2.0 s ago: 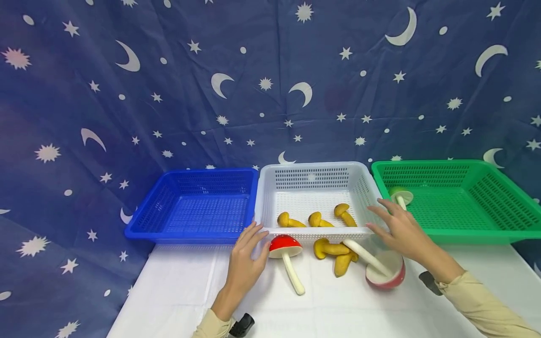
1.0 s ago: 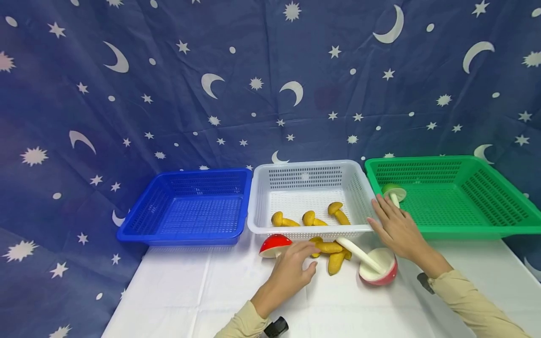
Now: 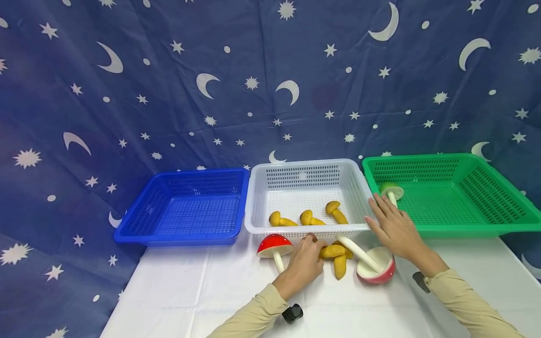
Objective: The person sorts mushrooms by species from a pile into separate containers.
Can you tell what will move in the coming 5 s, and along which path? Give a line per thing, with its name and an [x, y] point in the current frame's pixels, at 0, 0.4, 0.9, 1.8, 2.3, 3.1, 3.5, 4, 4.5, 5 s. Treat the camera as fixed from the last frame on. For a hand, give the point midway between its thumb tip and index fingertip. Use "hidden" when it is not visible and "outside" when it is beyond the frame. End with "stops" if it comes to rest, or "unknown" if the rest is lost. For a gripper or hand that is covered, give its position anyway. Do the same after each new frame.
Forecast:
yellow mushroom: [330, 251] [328, 253] [324, 253] [307, 223] [306, 212] [299, 199] [299, 198] [303, 197] [289, 206] [289, 206]
left hand: [321, 252] [320, 254] [315, 254] [300, 225] [299, 214] [292, 201] [292, 200] [293, 200] [298, 201] [313, 204]

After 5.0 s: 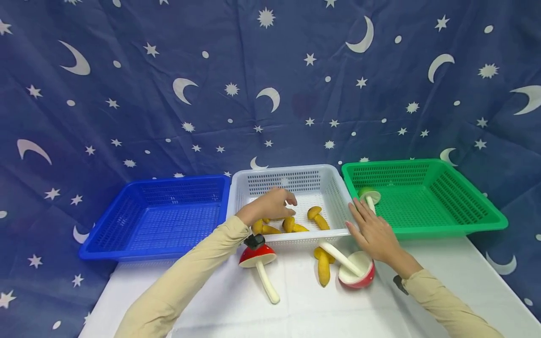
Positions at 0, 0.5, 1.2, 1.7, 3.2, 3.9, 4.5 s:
yellow mushroom: [324, 266] [324, 266] [324, 266] [324, 266] [312, 261] [306, 257] [311, 245]
left hand: [295, 211] [303, 222] [304, 242] [311, 257] [309, 265] [304, 263] [308, 252]

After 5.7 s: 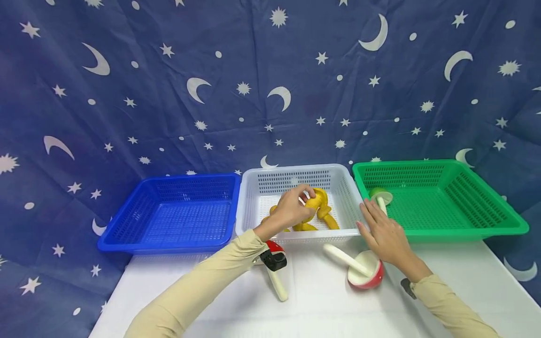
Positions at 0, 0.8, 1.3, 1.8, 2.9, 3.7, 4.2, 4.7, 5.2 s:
yellow mushroom: [315, 200] [313, 185] [312, 191] [311, 204] [311, 210] stops
left hand: [312, 206] [312, 186] [311, 191] [308, 203] [312, 208] [303, 233] [291, 253] [278, 266] [274, 275]

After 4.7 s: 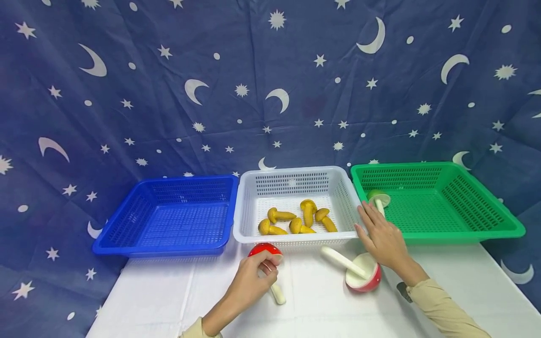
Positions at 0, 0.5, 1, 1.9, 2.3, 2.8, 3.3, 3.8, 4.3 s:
red-capped mushroom with white stem: [268, 266] [268, 266] [263, 272] [254, 281] [246, 276] [225, 256] [212, 234] [208, 218] [206, 207]
left hand: [276, 269] [272, 278] [269, 275] [255, 288] [250, 283] [231, 261] [216, 240] [210, 223] [205, 211]

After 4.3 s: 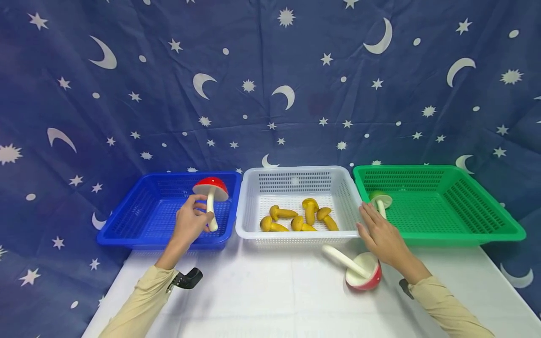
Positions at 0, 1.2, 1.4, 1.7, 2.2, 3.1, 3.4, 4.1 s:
red-capped mushroom with white stem: [211, 200] [217, 208] [217, 208] [217, 209] [216, 204] stops
left hand: [209, 206] [215, 213] [215, 214] [214, 216] [217, 214] [255, 235] [272, 247] [321, 263]

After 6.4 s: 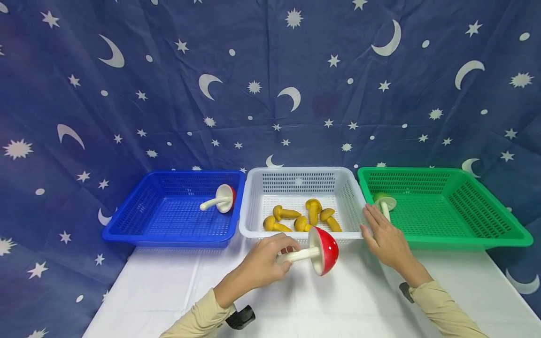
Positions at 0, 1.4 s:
red-capped mushroom with white stem: [312, 253] [200, 195]
left hand: [294, 256] [197, 207]

